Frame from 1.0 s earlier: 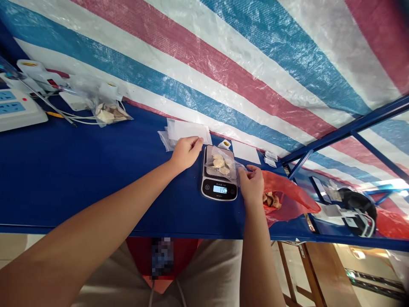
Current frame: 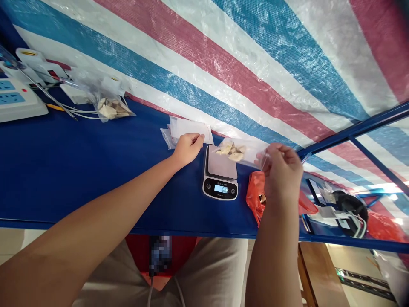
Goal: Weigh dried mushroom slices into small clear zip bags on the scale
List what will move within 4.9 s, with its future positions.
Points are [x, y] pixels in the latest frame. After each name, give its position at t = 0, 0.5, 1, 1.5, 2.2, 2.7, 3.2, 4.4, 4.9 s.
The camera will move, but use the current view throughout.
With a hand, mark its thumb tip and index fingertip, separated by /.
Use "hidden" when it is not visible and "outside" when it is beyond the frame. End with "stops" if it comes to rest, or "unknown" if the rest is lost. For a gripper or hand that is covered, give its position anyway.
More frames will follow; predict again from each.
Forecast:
clear zip bag of mushroom slices: [238, 152] [225, 166] [225, 166] [225, 166] [230, 169] [229, 171] [227, 171] [226, 165] [226, 165]
left hand: [204, 136]/[200, 149] [205, 137]/[201, 142] [204, 141]/[190, 145] [214, 146]/[212, 144] [224, 172]/[233, 175] [224, 171]/[229, 175] [221, 171]/[228, 174] [206, 137]/[206, 141] [209, 139]/[208, 144]
right hand: [264, 148]/[268, 149] [248, 196]/[254, 218] [245, 195]/[251, 215] [252, 191]/[252, 187] [243, 179]/[242, 169] [242, 181]/[237, 167] [230, 168]/[237, 160] [282, 190]/[278, 191] [254, 200]/[256, 202]

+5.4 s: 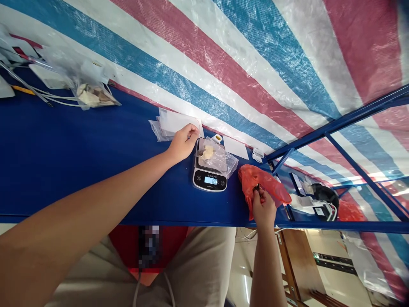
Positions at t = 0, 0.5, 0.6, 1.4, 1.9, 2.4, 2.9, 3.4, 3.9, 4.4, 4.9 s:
dark mushroom slice: hidden hidden hidden [255, 193] [245, 180] [262, 195] [267, 186] [272, 187] [269, 188] [279, 192] [264, 189]
left hand: [198, 132]/[198, 136] [199, 133]/[198, 137] [198, 133]/[198, 137] [199, 135]/[199, 139] [202, 137]/[200, 141] [203, 137]/[201, 142] [249, 195]/[253, 190] [254, 195]/[253, 190] [254, 194]/[255, 190] [267, 195]/[271, 195] [258, 177]/[257, 174]
right hand: [256, 191]/[254, 193] [257, 191]/[252, 187] [255, 189]/[253, 187] [247, 191]/[249, 191] [247, 180]/[248, 184] [261, 193]/[263, 197] [268, 185]/[266, 191] [275, 187]/[270, 190] [271, 187]/[267, 189] [283, 192]/[278, 192] [264, 190]/[260, 188]

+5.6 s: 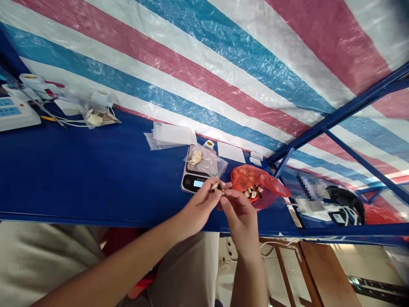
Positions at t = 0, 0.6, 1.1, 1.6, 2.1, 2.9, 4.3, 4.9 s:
dark mushroom slice: [222, 190] [275, 191] [259, 193] [242, 196] [233, 193] [215, 166] [210, 165] [210, 165]
small pale mushroom slice: hidden hidden hidden hidden hidden hidden [260, 199] [227, 172]
left hand: [224, 190]/[227, 187] [276, 182]/[277, 186] [247, 169]/[253, 172] [238, 198]/[249, 189] [219, 150]/[225, 147] [193, 152]/[194, 154] [178, 136]/[180, 138] [183, 140]/[184, 142]
right hand: [223, 200]/[223, 193] [279, 195]/[280, 195] [268, 193]/[267, 195] [241, 200]/[242, 194] [239, 191]/[242, 190] [218, 167]/[221, 169] [260, 196]/[269, 196] [229, 169]/[233, 170]

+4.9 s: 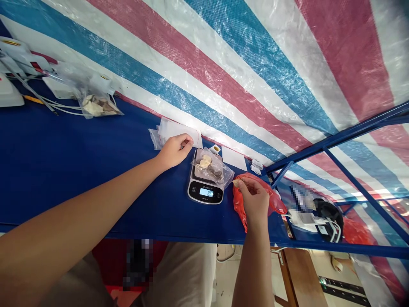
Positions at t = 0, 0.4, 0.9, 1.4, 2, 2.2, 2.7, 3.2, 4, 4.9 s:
clear zip bag of mushroom slices: [213, 168] [213, 168] [212, 167] [212, 167] [212, 167] [212, 167] [212, 167] [214, 156] [209, 162] [217, 166]
left hand: [193, 144]/[193, 147] [195, 145]/[194, 149] [198, 148]/[198, 152] [191, 138]/[190, 140] [190, 138]/[190, 140] [190, 138]/[190, 140] [184, 148]/[181, 152] [183, 147]/[184, 151] [184, 148]/[186, 153] [183, 148]/[188, 153]
right hand: [239, 181]/[241, 181] [232, 180]/[234, 183] [233, 176]/[232, 176] [241, 198]/[236, 201] [238, 199]/[231, 203] [238, 198]/[230, 202] [237, 187]/[236, 187] [237, 150]/[236, 144] [236, 148]/[231, 147] [241, 150]/[241, 152]

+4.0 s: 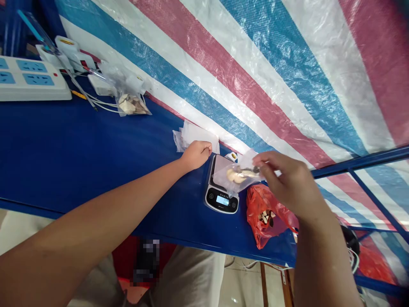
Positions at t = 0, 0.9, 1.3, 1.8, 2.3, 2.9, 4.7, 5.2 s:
clear zip bag of mushroom slices: [238, 173] [245, 178] [238, 170] [233, 174] [233, 174] [234, 175] [144, 94] [144, 94]
left hand: [205, 152]/[208, 157] [205, 152]/[209, 158] [205, 152]/[209, 157] [216, 146]/[204, 149] [212, 148]/[200, 151] [213, 148]/[210, 146] [213, 156]/[215, 155] [219, 160]/[219, 157]
right hand: [268, 162]/[261, 160] [272, 165]/[271, 166] [259, 165]/[264, 165] [252, 200]/[261, 222] [259, 193]/[261, 194] [255, 185]/[261, 185] [161, 70]/[159, 72] [191, 134]/[191, 130]

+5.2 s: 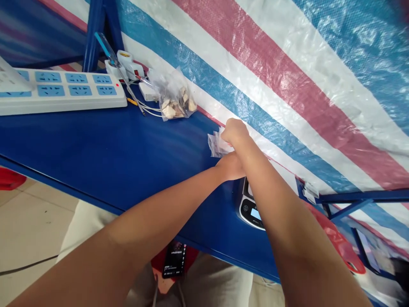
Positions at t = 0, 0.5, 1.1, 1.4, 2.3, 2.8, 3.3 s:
empty clear zip bag: [222, 140] [223, 141] [328, 185] [304, 269] outside outside outside
left hand: [255, 169]/[255, 165] [252, 166]/[252, 165] [282, 149]/[288, 160] [289, 234]/[282, 216] outside/[277, 259] outside outside
right hand: [225, 138]/[225, 134] [227, 142]/[226, 138] [359, 208]/[351, 210] [335, 300]/[321, 288] outside/[288, 306] outside outside

